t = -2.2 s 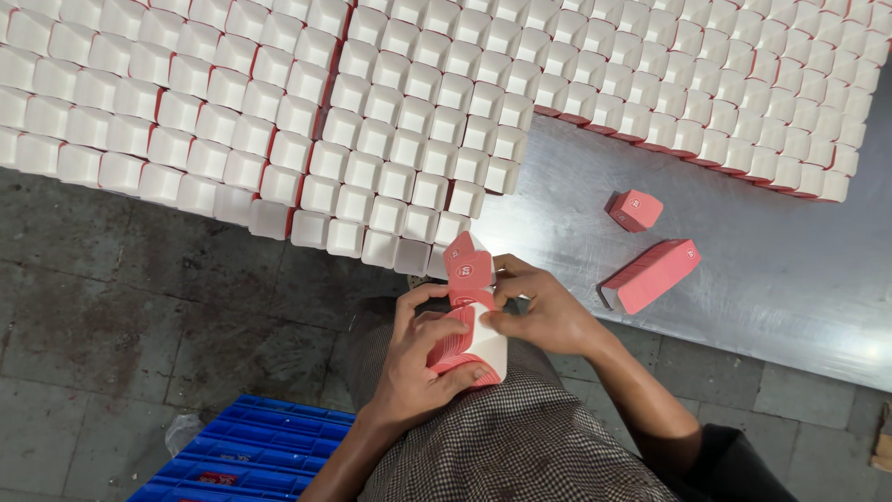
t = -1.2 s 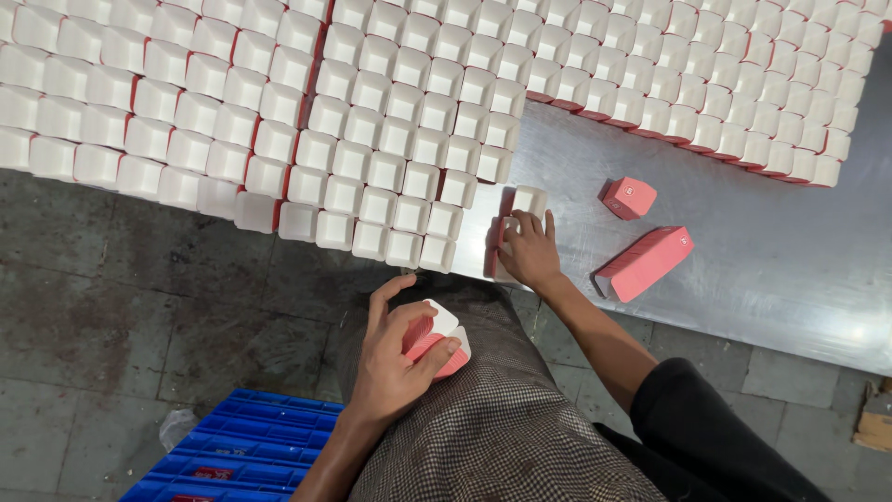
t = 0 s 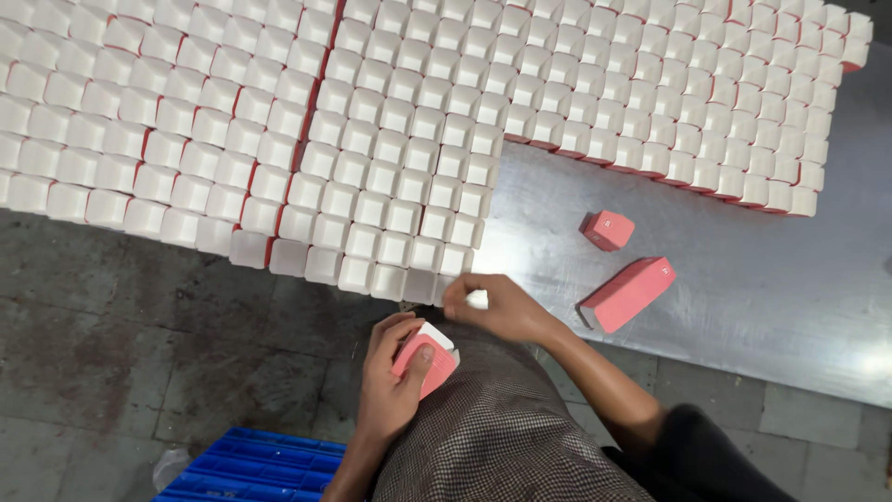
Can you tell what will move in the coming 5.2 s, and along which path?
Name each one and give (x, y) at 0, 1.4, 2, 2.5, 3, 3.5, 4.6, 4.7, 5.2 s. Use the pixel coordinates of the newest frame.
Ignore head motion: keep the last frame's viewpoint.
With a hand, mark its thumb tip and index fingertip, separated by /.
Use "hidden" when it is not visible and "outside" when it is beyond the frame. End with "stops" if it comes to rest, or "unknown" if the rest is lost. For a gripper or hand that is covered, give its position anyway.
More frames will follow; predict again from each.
short stack of pink paper cups: (426, 358) (492, 292) (504, 297) (510, 327) (501, 323) (497, 324) (501, 342) (497, 351) (499, 355)
bunch of pink-and-white paper cups: hidden (504, 241) (497, 238) (498, 263) (522, 221) (510, 177) stops
bunch of pink-and-white paper cups: hidden hidden hidden hidden hidden hidden (506, 308) (509, 309) (493, 290)
left hand: (428, 348)/(420, 322) (499, 296)/(495, 282) (506, 305)/(508, 291) (531, 334)/(508, 304) (513, 327)/(494, 301) (509, 325)/(488, 298) (514, 343)/(487, 317) (510, 345)/(482, 321) (524, 368)/(487, 334)
right hand: (454, 315)/(455, 309) (481, 261)/(468, 248) (492, 255)/(471, 233) (514, 304)/(509, 288) (521, 235)/(524, 218) (493, 196)/(496, 183) (504, 311)/(505, 304) (515, 287)/(512, 283) (510, 339)/(507, 322)

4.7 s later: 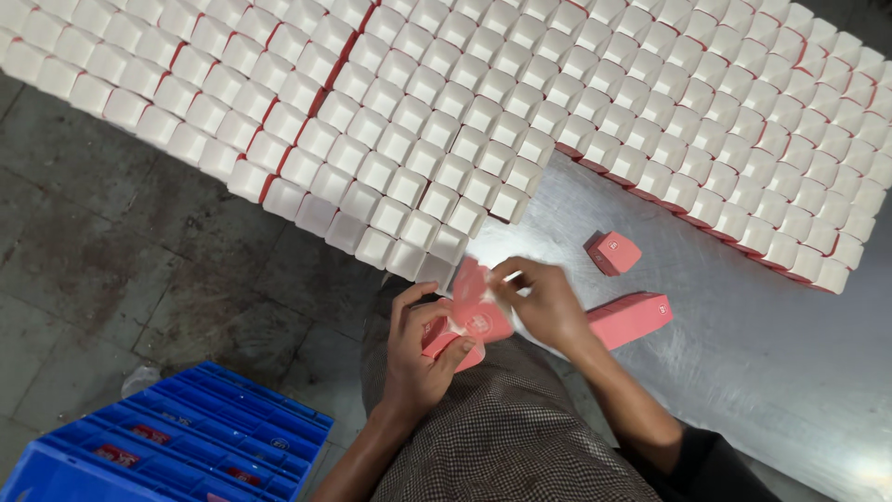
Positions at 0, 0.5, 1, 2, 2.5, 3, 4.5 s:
short stack of pink paper cups: (453, 343) (451, 347) (457, 354) (447, 347) (431, 346) (443, 337) hidden
small stack of pink paper cups: (613, 252) (613, 252) (613, 252) (613, 252) (613, 252) (613, 252) (560, 266)
bunch of pink-and-white paper cups: (477, 303) (462, 275) (470, 284) (504, 292) (481, 260) stops
left hand: (470, 341)/(446, 308) (474, 367)/(446, 322) (485, 385)/(454, 327) (467, 360)/(442, 324) (447, 348)/(421, 318) (453, 334)/(436, 309) (499, 328)/(485, 264)
right hand: (492, 284)/(492, 279) (471, 335)/(474, 318) (480, 338)/(482, 330) (505, 305)/(507, 286) (464, 276)/(471, 262) (471, 348)/(463, 335) (555, 283)/(574, 247)

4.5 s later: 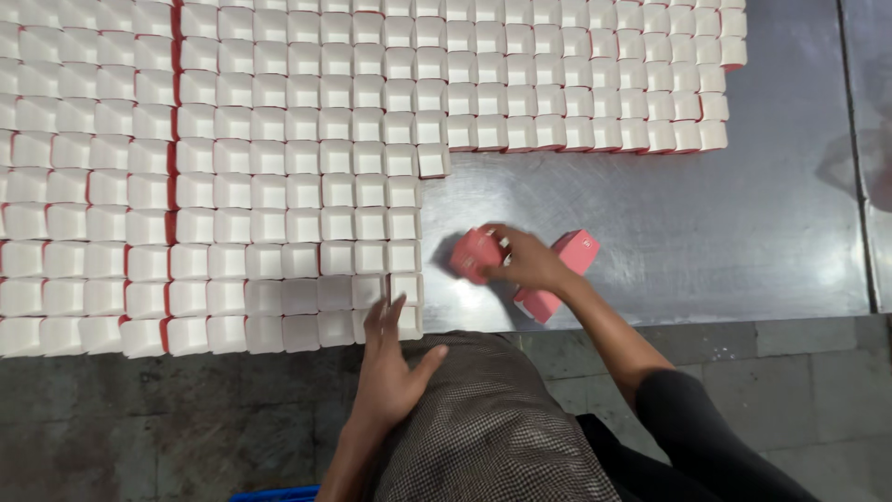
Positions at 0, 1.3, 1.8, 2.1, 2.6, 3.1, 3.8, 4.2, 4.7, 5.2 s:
small stack of pink paper cups: (477, 255) (410, 368) (400, 382) (405, 379) (424, 376) (411, 367) (402, 360) (408, 368) (404, 378) (387, 398)
bunch of pink-and-white paper cups: hidden (422, 312) (427, 300) (403, 293) (412, 300) (450, 244) (432, 225) stops
left hand: (442, 348)/(401, 297) (412, 360)/(398, 335) (408, 374)/(394, 345) (417, 375)/(396, 347) (435, 377)/(416, 347) (419, 356)/(404, 335) (412, 351)/(393, 331) (415, 352)/(397, 330) (413, 369)/(392, 343) (391, 388)/(364, 365)
right hand: (479, 273)/(481, 230) (426, 333)/(416, 319) (444, 283)/(441, 277) (424, 337)/(415, 326) (438, 339)/(443, 328) (447, 259)/(452, 242) (429, 338)/(422, 335) (427, 348)/(416, 339) (402, 346)/(408, 335) (414, 314)/(414, 298)

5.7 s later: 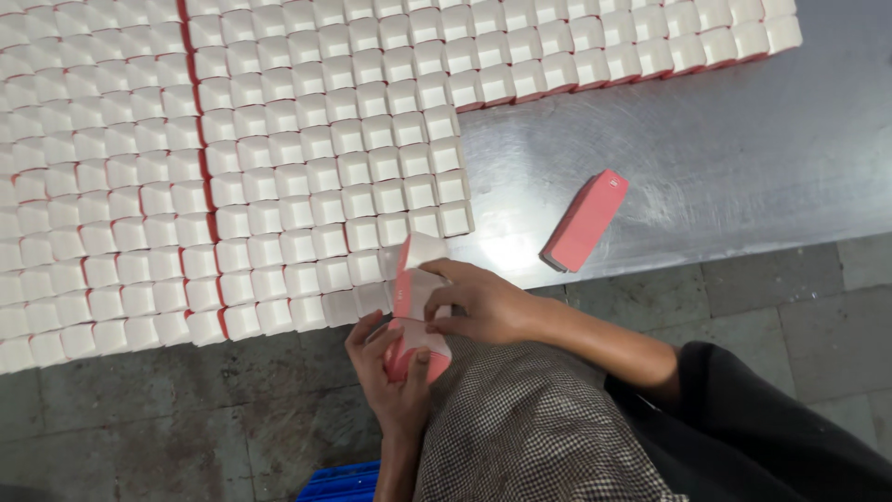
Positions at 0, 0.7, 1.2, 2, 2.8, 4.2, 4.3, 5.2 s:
small stack of pink paper cups: (417, 354) (438, 355) (428, 368) (429, 371) (428, 404) (468, 266) stops
bunch of pink-and-white paper cups: (418, 279) (429, 279) (524, 217) (487, 149) stops
left hand: (426, 345)/(400, 329) (447, 361)/(415, 339) (437, 364)/(413, 344) (437, 364)/(410, 345) (438, 394)/(418, 374) (445, 319)/(444, 310) (438, 305)/(439, 297) (609, 245)/(538, 200)
right hand: (440, 331)/(437, 320) (450, 321)/(446, 304) (521, 231)/(527, 216) (483, 179)/(477, 161) (455, 388)/(450, 383) (464, 267)/(457, 261) (473, 273)/(466, 261) (587, 266)/(568, 221)

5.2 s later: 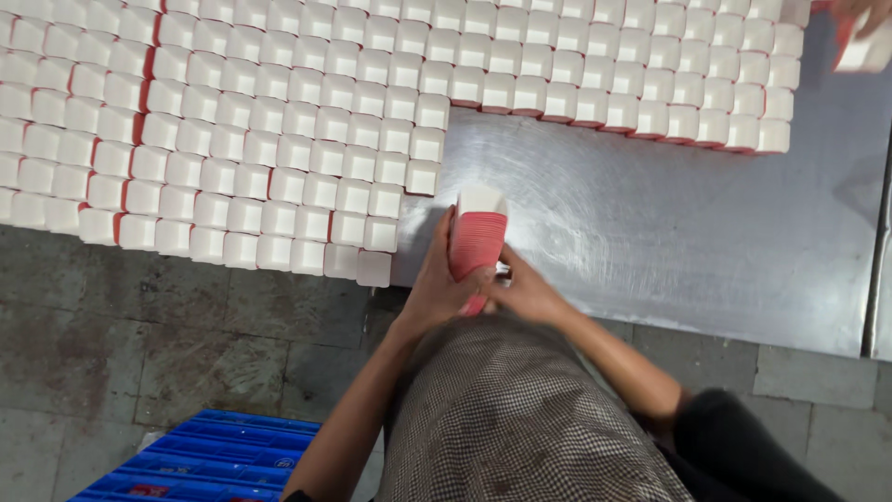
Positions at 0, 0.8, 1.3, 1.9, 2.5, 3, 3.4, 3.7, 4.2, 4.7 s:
long stack of pink paper cups: (477, 248) (445, 349) (427, 360) (383, 366) (358, 377) (355, 380) (340, 374) (335, 371) (313, 372) (347, 363)
bunch of pink-and-white paper cups: hidden hidden hidden (432, 289) (384, 259) (383, 263) (440, 250) (447, 244) (422, 238) (411, 239)
left hand: (491, 269)/(448, 207) (479, 328)/(489, 275) (443, 332)/(450, 285) (393, 338)/(409, 289) (365, 355)/(370, 306) (357, 364)/(363, 315) (342, 348)/(342, 304) (330, 332)/(326, 291) (304, 332)/(298, 292) (352, 330)/(353, 289)
right hand: (476, 284)/(479, 237) (517, 321)/(507, 326) (488, 297)/(482, 281) (430, 305)/(436, 298) (402, 313)/(401, 293) (403, 304)/(393, 281) (442, 269)/(446, 249) (437, 264)/(443, 254) (409, 257)/(415, 242) (398, 317)/(394, 305)

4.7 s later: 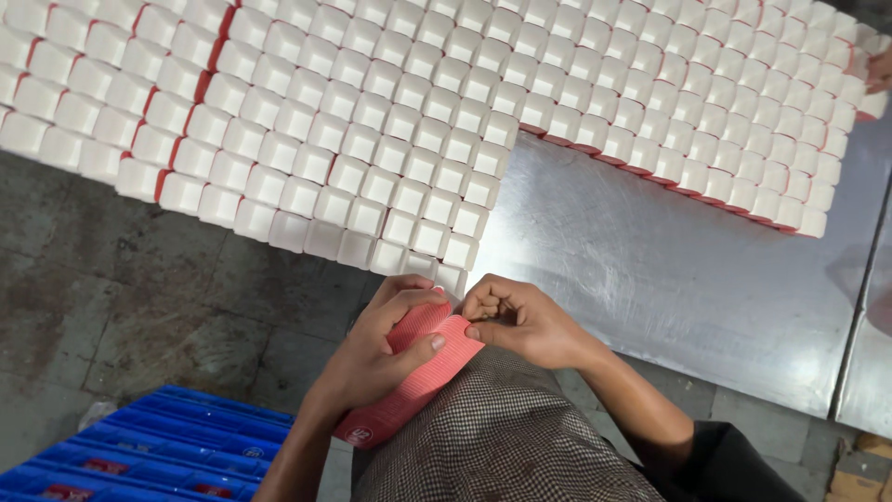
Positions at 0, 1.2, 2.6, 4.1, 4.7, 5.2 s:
long stack of pink paper cups: (411, 371) (537, 370) (499, 316) (504, 334) (502, 357) (460, 354)
bunch of pink-and-white paper cups: hidden (577, 270) (518, 169) (524, 165) stops
bunch of pink-and-white paper cups: hidden hidden hidden (542, 260) (523, 263) (522, 258)
left hand: (436, 340)/(439, 299) (552, 359)/(550, 316) (514, 288)/(510, 257) (524, 315)/(519, 281) (530, 347)/(525, 309) (473, 312)/(468, 282)
right hand: (473, 333)/(470, 320) (574, 314)/(567, 292) (509, 191)/(511, 178) (562, 242)/(559, 241) (536, 307)/(532, 297) (529, 274)/(523, 269)

